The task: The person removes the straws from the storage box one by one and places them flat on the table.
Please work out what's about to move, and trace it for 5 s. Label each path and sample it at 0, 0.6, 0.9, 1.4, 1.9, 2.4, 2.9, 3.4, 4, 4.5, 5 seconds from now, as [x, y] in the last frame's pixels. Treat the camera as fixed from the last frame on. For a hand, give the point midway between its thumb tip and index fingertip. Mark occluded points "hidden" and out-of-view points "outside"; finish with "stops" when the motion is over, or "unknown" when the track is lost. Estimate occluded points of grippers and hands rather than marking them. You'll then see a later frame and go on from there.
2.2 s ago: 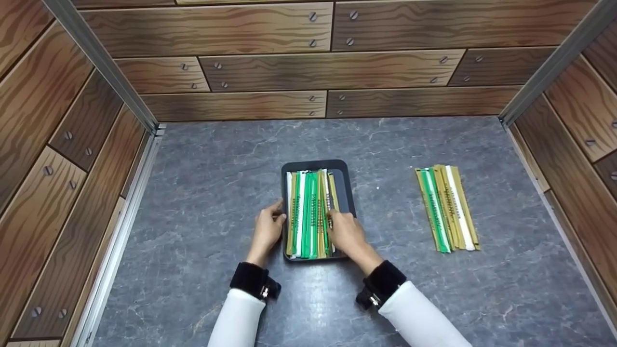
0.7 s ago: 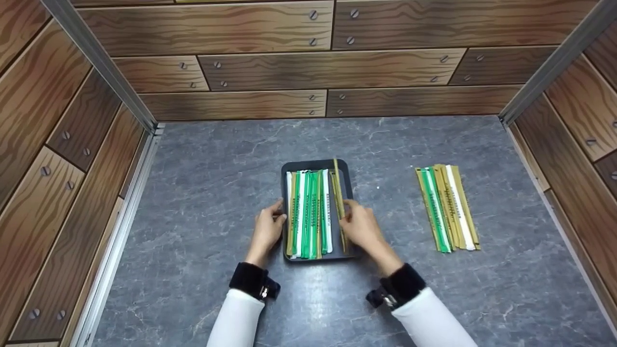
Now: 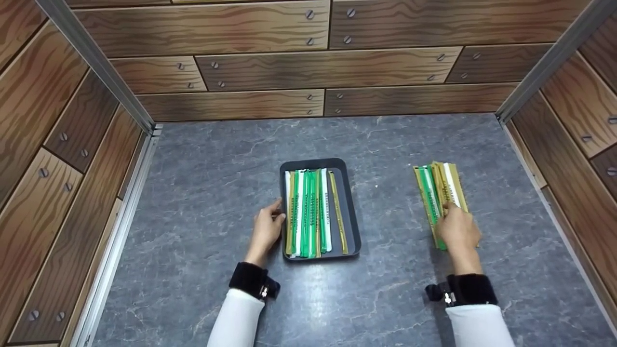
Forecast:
gold wrapped straw: [338, 212] [338, 212] [338, 212] [338, 209] [337, 208] [336, 206] [398, 196] [440, 201] [446, 204] stops
right hand: [449, 213] [430, 210] [374, 208] [346, 220] [345, 219] [347, 211] [409, 203] [447, 208] [456, 209] [431, 205] [356, 215]

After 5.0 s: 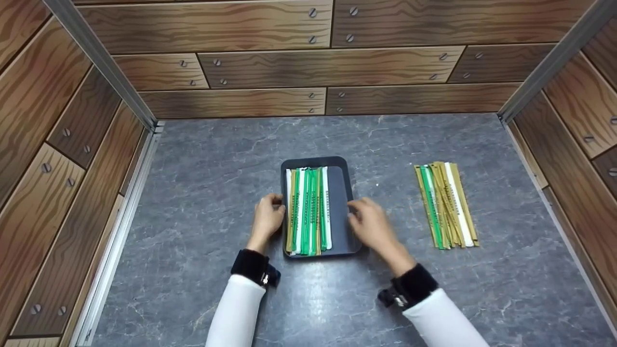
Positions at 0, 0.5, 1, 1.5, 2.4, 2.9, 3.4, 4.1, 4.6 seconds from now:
gold wrapped straw: [318, 211] [318, 211] [330, 208] [329, 208] [369, 195] [432, 202] [447, 204] stops
right hand: [356, 213] [319, 225] [331, 222] [338, 221] [378, 198] [439, 205] [458, 207] [456, 201] [365, 210]

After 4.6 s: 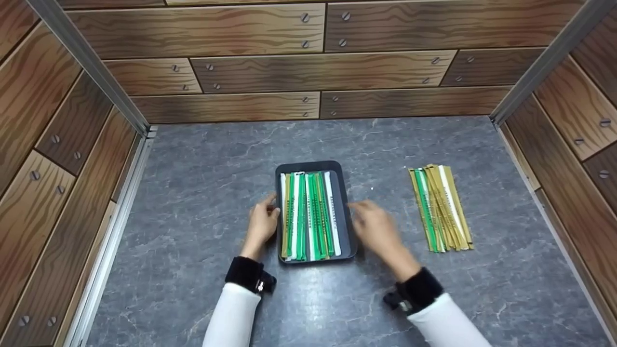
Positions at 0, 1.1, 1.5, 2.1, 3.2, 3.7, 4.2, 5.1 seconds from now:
green wrapped straw: hidden [303, 214] [306, 215] [308, 213] [414, 196] [414, 206] stops
right hand: [359, 214] [307, 234] [310, 234] [317, 231] [420, 203] [425, 213] [422, 212] [366, 216]

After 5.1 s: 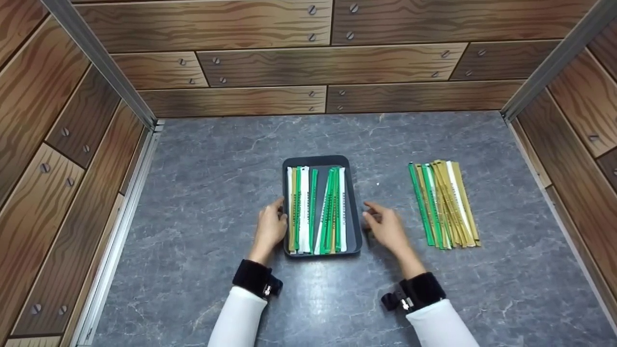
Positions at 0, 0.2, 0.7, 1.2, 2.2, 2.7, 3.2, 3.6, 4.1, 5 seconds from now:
white wrapped straw: [343, 209] [343, 209] [343, 209] [345, 208] [341, 205] [352, 193] [409, 194] [426, 200] stops
right hand: [371, 211] [366, 212] [365, 213] [349, 211] [347, 216] [365, 205] [421, 206] [439, 209] [401, 206] [337, 219]

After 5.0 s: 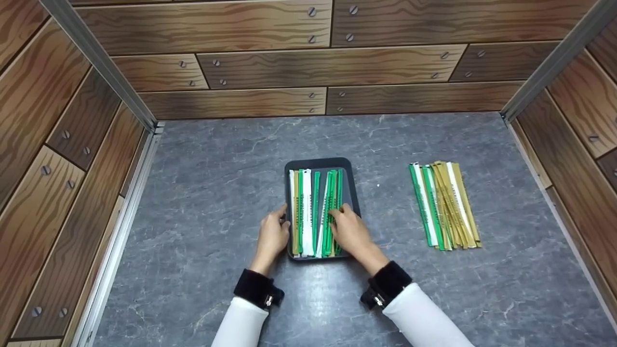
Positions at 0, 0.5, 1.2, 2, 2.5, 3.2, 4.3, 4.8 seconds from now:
green wrapped straw: [339, 208] [336, 209] [353, 201] [431, 202] stops
white wrapped straw: [323, 214] [323, 214] [323, 214] [323, 214] [323, 214] [322, 212] [323, 202] [351, 199]
left hand: [296, 215] [296, 216] [296, 216] [297, 216] [297, 215] [327, 222] [320, 223] [341, 227]
right hand: [338, 221] [346, 223] [362, 206] [439, 210] [438, 208] [399, 206] [365, 213] [350, 209]

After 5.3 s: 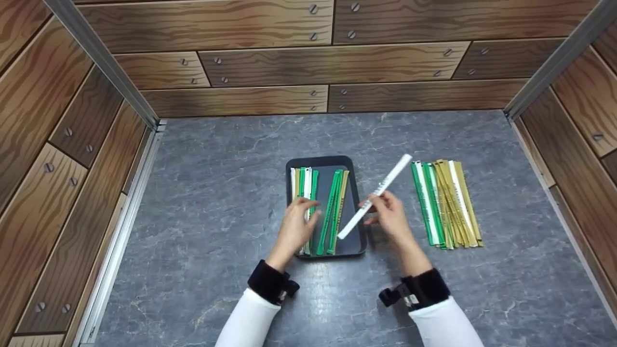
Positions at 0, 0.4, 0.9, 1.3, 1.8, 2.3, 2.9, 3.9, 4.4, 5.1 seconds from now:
white wrapped straw: [375, 197] [419, 198] [445, 201] [440, 204] [438, 202] [438, 202] [438, 202] [438, 202] [438, 202] hidden
gold wrapped straw: [340, 212] [340, 212] [340, 212] [340, 212] [340, 212] [340, 212] [339, 210] [348, 198] [402, 193] [437, 199]
left hand: [328, 210] [298, 203] [297, 209] stops
right hand: [376, 201] [420, 201] [447, 201] [450, 195] [422, 200] [353, 214] [345, 221] [353, 203] [408, 196] [446, 203]

